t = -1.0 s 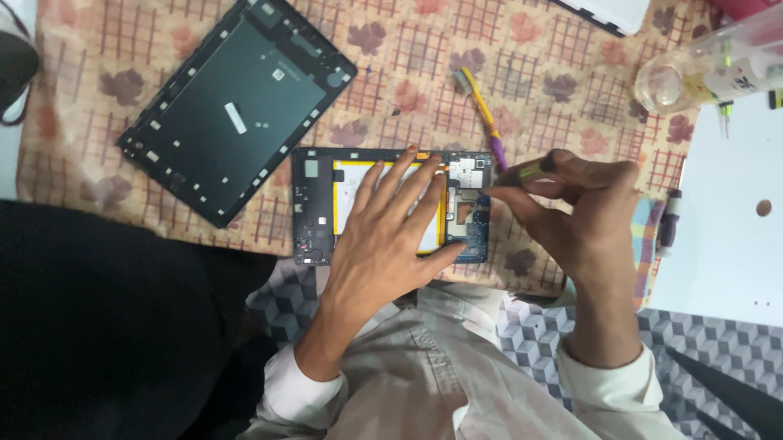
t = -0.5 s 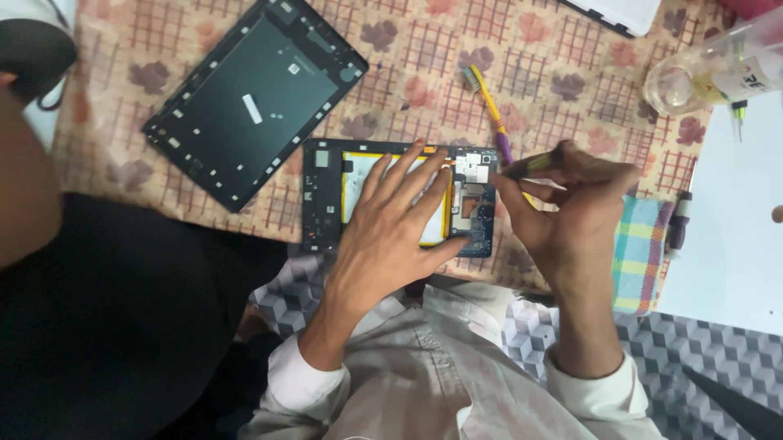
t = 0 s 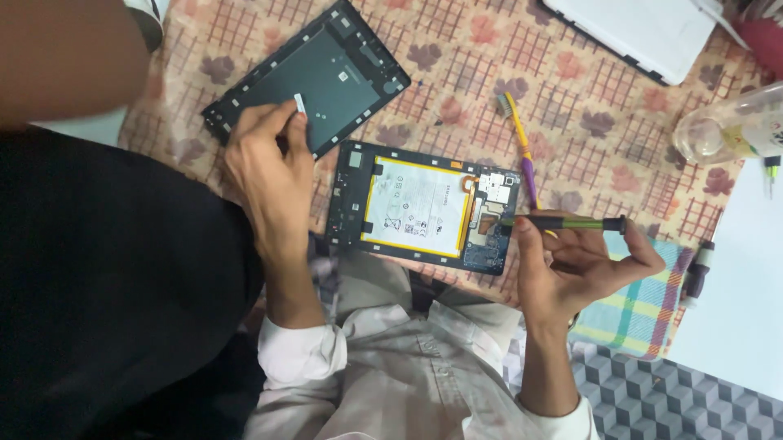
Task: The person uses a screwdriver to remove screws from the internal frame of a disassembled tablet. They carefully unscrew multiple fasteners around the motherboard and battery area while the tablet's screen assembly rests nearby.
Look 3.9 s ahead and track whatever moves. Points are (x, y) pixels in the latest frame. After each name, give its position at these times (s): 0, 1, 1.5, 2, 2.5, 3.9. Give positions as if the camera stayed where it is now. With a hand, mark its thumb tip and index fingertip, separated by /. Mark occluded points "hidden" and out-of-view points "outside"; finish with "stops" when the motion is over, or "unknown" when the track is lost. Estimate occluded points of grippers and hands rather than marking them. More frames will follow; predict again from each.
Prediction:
black and green screwdriver: (563, 224) (573, 256) (559, 269) (563, 273) (560, 285) (578, 290)
left hand: (299, 113)/(293, 99) (453, 176)/(468, 186) (479, 202)/(488, 208) (488, 210)/(495, 216) (493, 214)/(499, 216) (472, 262)/(468, 194)
right hand: (525, 217)/(609, 226) (543, 241)/(634, 270) (542, 256)/(607, 286) (545, 255)/(612, 285) (532, 261)/(595, 299) (545, 286)/(618, 283)

